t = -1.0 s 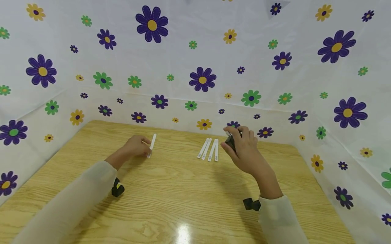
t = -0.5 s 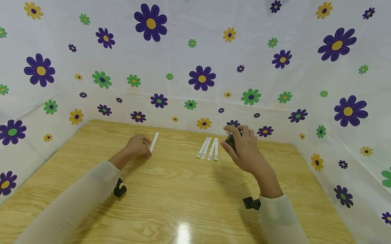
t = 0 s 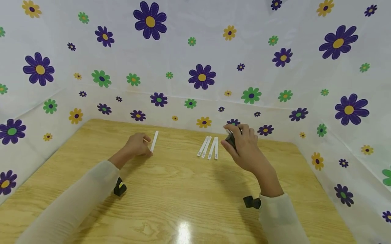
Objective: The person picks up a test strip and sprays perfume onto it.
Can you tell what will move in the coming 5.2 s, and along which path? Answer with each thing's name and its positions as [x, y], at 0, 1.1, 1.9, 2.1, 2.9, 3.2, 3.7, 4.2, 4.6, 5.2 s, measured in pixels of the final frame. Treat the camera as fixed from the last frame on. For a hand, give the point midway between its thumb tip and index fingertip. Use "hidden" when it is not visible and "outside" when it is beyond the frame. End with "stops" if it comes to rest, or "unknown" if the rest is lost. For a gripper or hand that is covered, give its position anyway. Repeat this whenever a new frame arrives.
white paper test strip: [154, 142] [157, 144] [158, 143] [158, 142] [166, 139] [172, 139] [185, 141] [197, 147] [201, 150] [205, 153]
dark perfume bottle: [231, 139] [231, 139] [231, 139] [231, 139] [231, 139] [231, 139] [231, 140] [230, 140] [228, 141] [225, 144]
left hand: [154, 148] [154, 147] [156, 147] [156, 147] [165, 142] [170, 142] [183, 146] [194, 152] [198, 156] [202, 158]
right hand: [224, 135] [223, 135] [223, 135] [223, 135] [224, 135] [223, 135] [223, 135] [223, 135] [221, 136] [217, 139]

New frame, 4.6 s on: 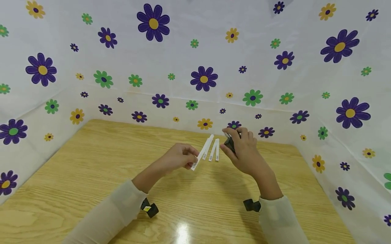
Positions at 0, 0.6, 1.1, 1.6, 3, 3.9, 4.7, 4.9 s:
white paper test strip: [203, 152] [207, 155] [207, 155] [207, 155] [205, 155] [196, 148] [193, 143] [193, 142]
dark perfume bottle: [230, 143] [226, 146] [225, 147] [225, 146] [226, 145] [226, 146] [230, 151] [232, 153]
left hand: [199, 157] [203, 160] [203, 160] [203, 160] [202, 160] [194, 152] [192, 147] [192, 146]
right hand: [222, 138] [218, 141] [217, 143] [217, 142] [218, 141] [217, 141] [222, 148] [225, 148]

